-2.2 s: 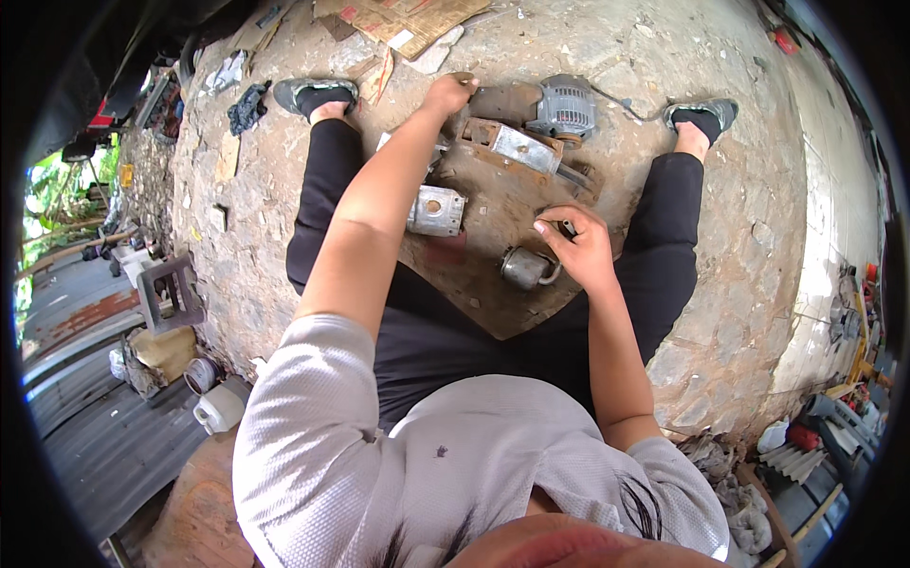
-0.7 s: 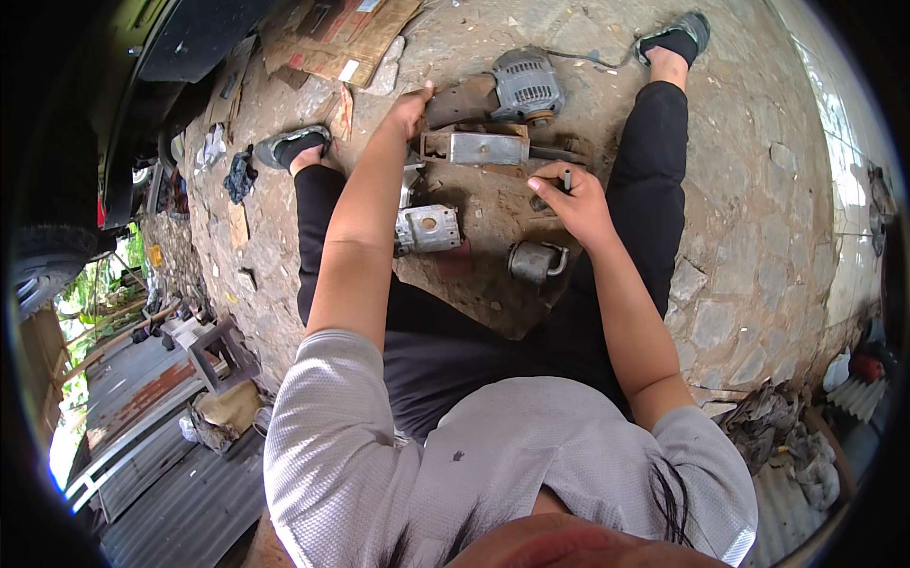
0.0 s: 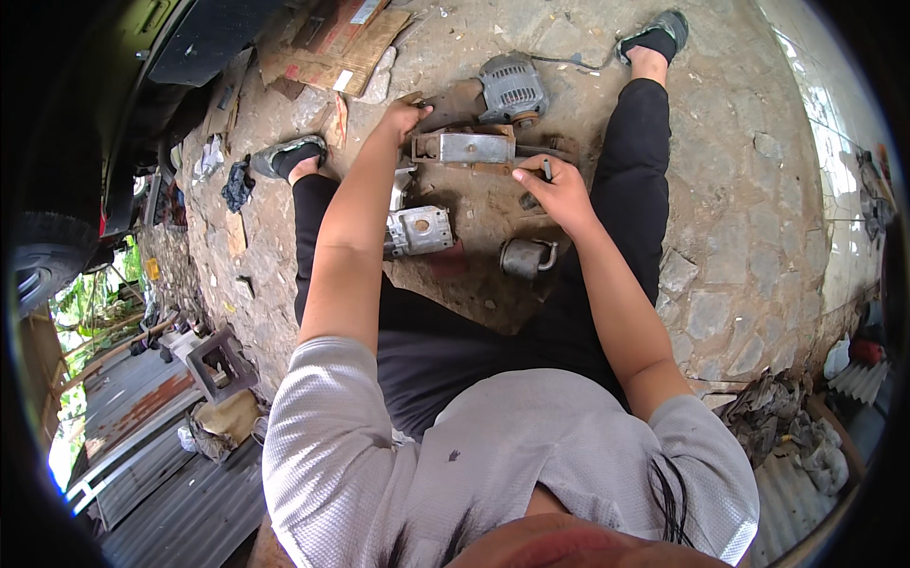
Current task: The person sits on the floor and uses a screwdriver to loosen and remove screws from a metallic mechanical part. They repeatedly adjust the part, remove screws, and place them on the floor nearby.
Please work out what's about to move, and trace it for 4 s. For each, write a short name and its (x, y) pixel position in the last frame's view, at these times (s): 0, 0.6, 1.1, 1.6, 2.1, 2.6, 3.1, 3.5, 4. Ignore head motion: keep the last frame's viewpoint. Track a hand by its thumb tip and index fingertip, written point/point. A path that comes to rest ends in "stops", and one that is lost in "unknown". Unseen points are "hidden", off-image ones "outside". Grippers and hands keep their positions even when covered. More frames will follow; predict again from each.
slim silver screwdriver: (546, 169) (528, 203) (528, 207) (516, 215) (511, 204) (506, 197) (507, 200) (503, 200) (483, 207)
left hand: (430, 106)/(423, 94) (373, 214)/(361, 199) (405, 220)/(396, 214) (426, 229)/(411, 220) (491, 257)/(495, 257) (490, 261)/(491, 261) (488, 262)/(488, 260) (474, 228)/(470, 227) (423, 226)/(427, 223)
right hand: (517, 174)/(521, 172) (513, 207)/(534, 209) (513, 213)/(524, 203) (498, 222)/(507, 211) (496, 208)/(506, 200) (490, 204)/(497, 196) (492, 206)/(499, 200) (493, 204)/(498, 200) (486, 207)/(478, 206)

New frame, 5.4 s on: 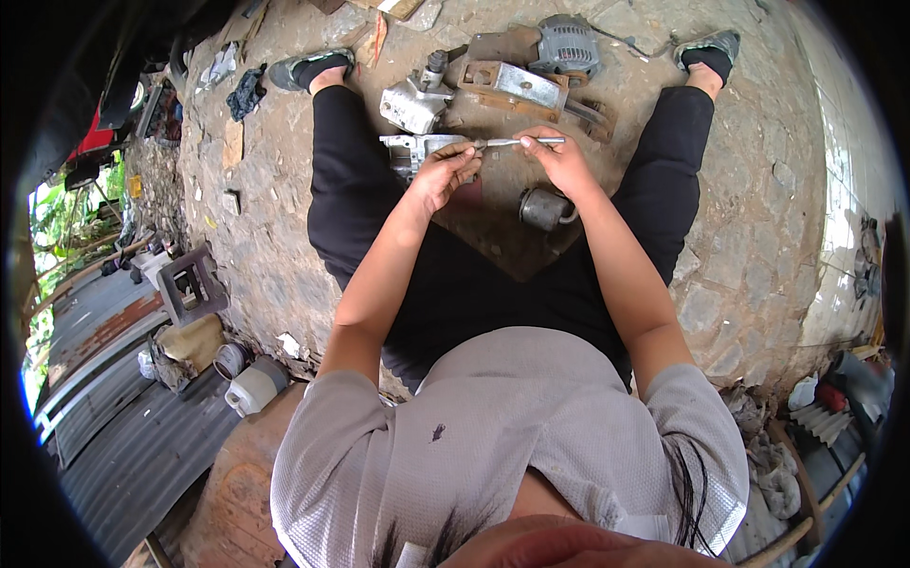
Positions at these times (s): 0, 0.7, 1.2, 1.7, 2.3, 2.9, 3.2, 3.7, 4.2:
slim silver screwdriver: (523, 141) (531, 141) (579, 101) (581, 104) (581, 109) (586, 80) (529, 31) stops
left hand: (470, 151)/(474, 146) (451, 115)/(453, 112) (495, 42)/(494, 36) (491, 38)/(493, 31) (416, 130)/(415, 104) (493, 34)/(494, 17) (494, 45)/(499, 28) stops
right hand: (524, 140)/(518, 142) (524, 140)/(524, 143) (583, 98)/(573, 97) (581, 99)/(571, 97) (582, 105)/(571, 102) (588, 75)/(582, 72) (529, 33)/(530, 32) stops

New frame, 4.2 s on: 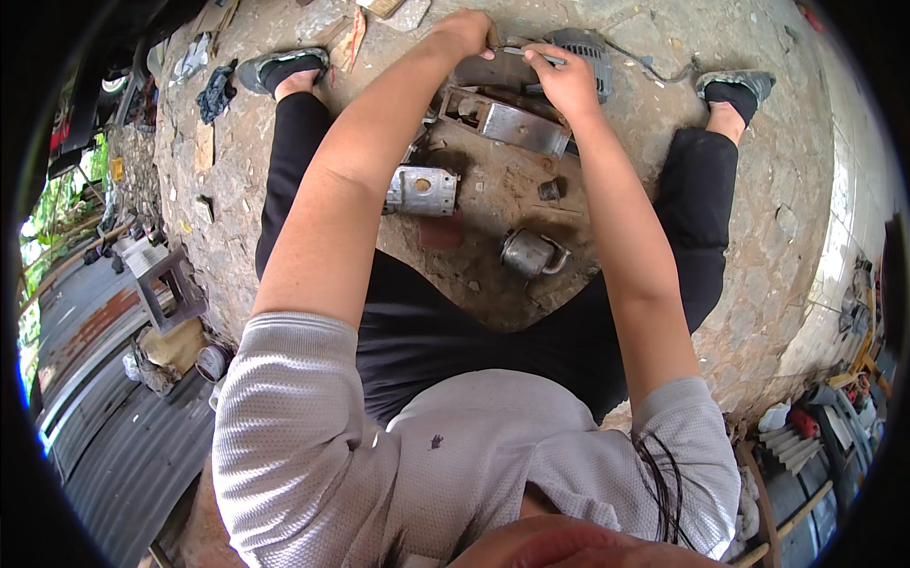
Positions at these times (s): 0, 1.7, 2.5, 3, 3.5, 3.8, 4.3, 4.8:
slim silver screwdriver: (529, 54) (535, 51) (669, 149) (673, 146) (679, 145) (678, 144) (678, 145) (648, 157)
left hand: (487, 56)/(493, 41) (486, 54)/(485, 39) (493, 71)/(495, 66) (489, 53)/(487, 41) (492, 51)/(487, 37) (484, 50)/(479, 36) (475, 27)/(467, 10) (394, 200)/(392, 155)
right hand: (530, 52)/(529, 49) (532, 50)/(532, 49) (676, 148)/(667, 138) (679, 146)/(670, 136) (686, 145)/(675, 136) (685, 140)/(674, 131) (679, 136)/(666, 131) (661, 133)/(650, 148)

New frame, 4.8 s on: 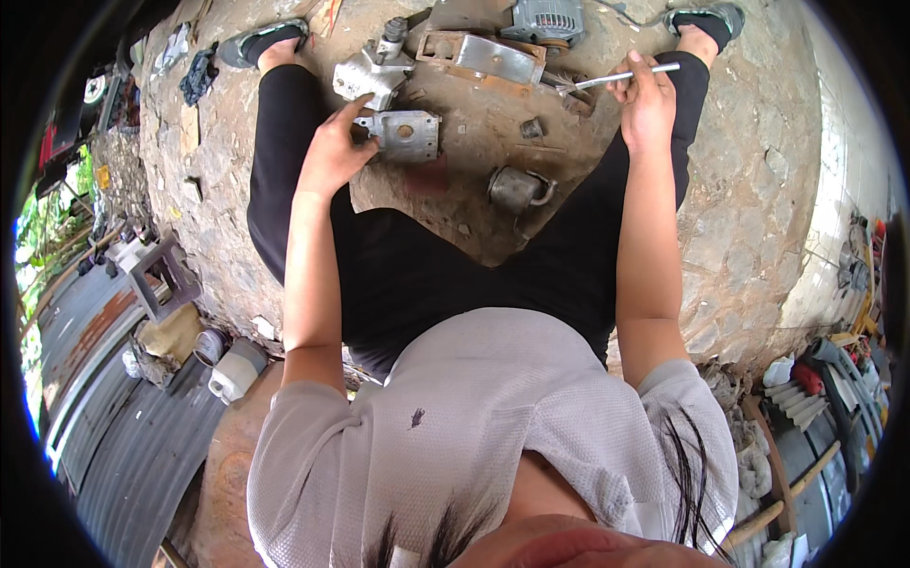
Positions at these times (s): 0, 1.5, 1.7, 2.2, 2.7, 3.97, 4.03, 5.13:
slim silver screwdriver: (623, 77) (532, 147) (530, 146) (532, 138) (531, 136) (537, 121) (536, 119) (520, 127)
small dark metal bolt: hidden (427, 151) (428, 152) (437, 146) hidden (467, 114) (465, 112) (462, 123)
left hand: (377, 139)/(373, 97) (436, 163)/(434, 142) (436, 165)/(433, 144) (443, 155)/(445, 139) (480, 139)/(480, 129) (476, 123)/(477, 115) (475, 118)/(477, 113) (463, 127)/(468, 123)
right hand: (632, 53)/(623, 69) (527, 148)/(527, 143) (524, 147)/(526, 143) (528, 137)/(528, 135) (525, 136)/(526, 133) (536, 121)/(530, 120) (539, 120)/(532, 118) (521, 126)/(513, 126)

